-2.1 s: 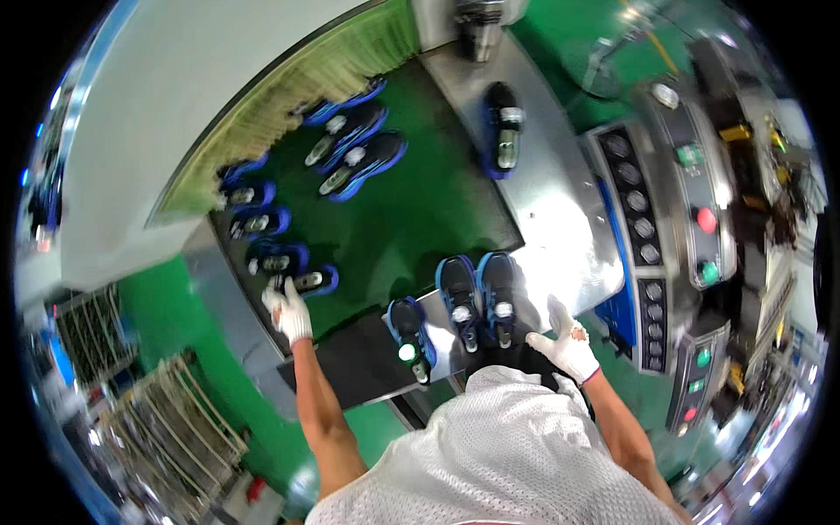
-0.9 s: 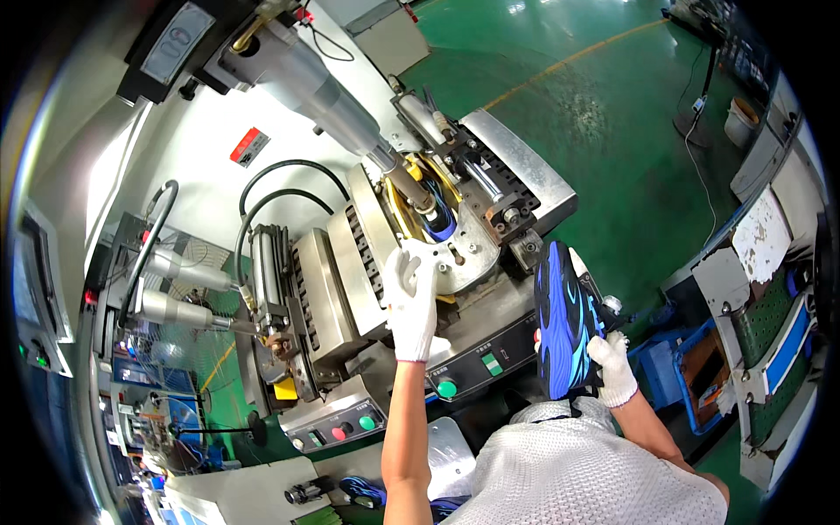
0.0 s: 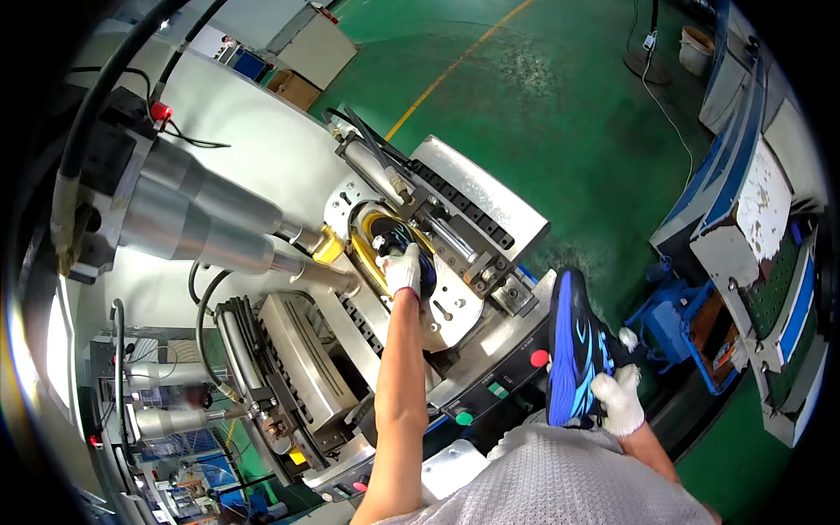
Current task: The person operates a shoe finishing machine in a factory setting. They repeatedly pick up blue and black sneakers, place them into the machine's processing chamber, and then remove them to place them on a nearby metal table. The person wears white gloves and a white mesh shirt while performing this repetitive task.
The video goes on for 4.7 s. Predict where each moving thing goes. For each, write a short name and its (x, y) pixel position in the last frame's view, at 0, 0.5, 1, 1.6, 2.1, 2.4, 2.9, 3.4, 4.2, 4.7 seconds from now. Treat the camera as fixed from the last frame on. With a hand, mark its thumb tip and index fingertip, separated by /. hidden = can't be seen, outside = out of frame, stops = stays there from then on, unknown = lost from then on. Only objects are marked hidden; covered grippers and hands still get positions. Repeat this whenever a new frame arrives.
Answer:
black and blue sneaker: (579, 348) (490, 316) (391, 238) (387, 320) hidden hidden hidden hidden hidden hidden
black and blue sneaker: (402, 255) (386, 339) (461, 496) (459, 468) (408, 499) stops
black and blue sneaker: outside outside outside outside outside outside (477, 523) (460, 449) (438, 462) (421, 475)
left hand: (413, 244)/(391, 257) (403, 369)/(385, 352) (466, 496)/(469, 503) (471, 464)/(468, 474) (409, 506)/(403, 509) outside outside (428, 512)/(415, 514) (418, 508)/(404, 515) (435, 499)/(404, 507)
right hand: (595, 380)/(588, 342) (517, 335)/(516, 303) (390, 240)/(407, 223) (474, 409)/(435, 388) (500, 420)/(464, 403) (528, 427)/(506, 402) (477, 498)/(475, 473) (427, 483)/(426, 480) (430, 498)/(430, 463) (411, 508)/(404, 479)

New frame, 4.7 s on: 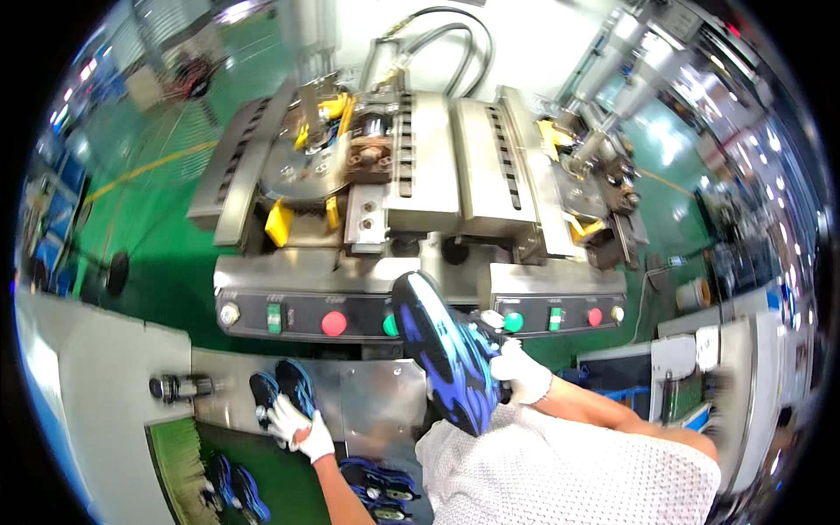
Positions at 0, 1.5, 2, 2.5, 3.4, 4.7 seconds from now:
black and blue sneaker: (446, 352) (523, 259) (451, 223) (351, 154) (316, 186) hidden
black and blue sneaker: hidden (327, 156) (302, 197) (364, 437) (370, 448) (356, 482)
black and blue sneaker: (249, 493) (249, 493) (249, 493) (249, 493) (249, 493) (371, 407)
left hand: (317, 414)/(279, 398) (331, 169)/(309, 157) (297, 223)/(260, 208) (386, 441)/(362, 447) (390, 438)/(367, 448) (424, 449)/(418, 438)
right hand: (486, 367)/(457, 337) (549, 293)/(508, 271) (469, 249)/(454, 238) (366, 167)/(368, 156) (375, 315)/(350, 273) (406, 459)/(395, 439)

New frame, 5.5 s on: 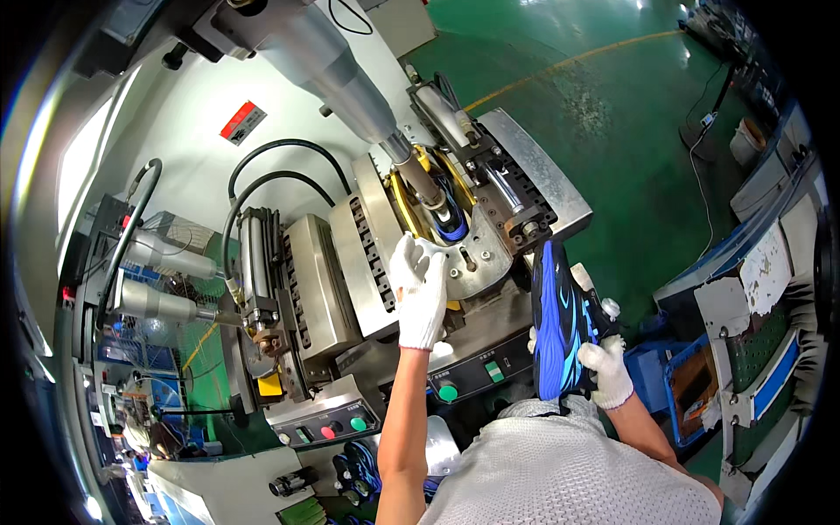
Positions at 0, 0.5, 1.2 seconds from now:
black and blue sneaker: (444, 210) (444, 210) (423, 251)
black and blue sneaker: (562, 319) (562, 319) (531, 264)
left hand: (440, 258)/(407, 238) (455, 223)/(426, 215) (424, 275)/(408, 257)
right hand: (583, 351)/(559, 311) (577, 350)/(568, 318) (537, 288)/(538, 270)

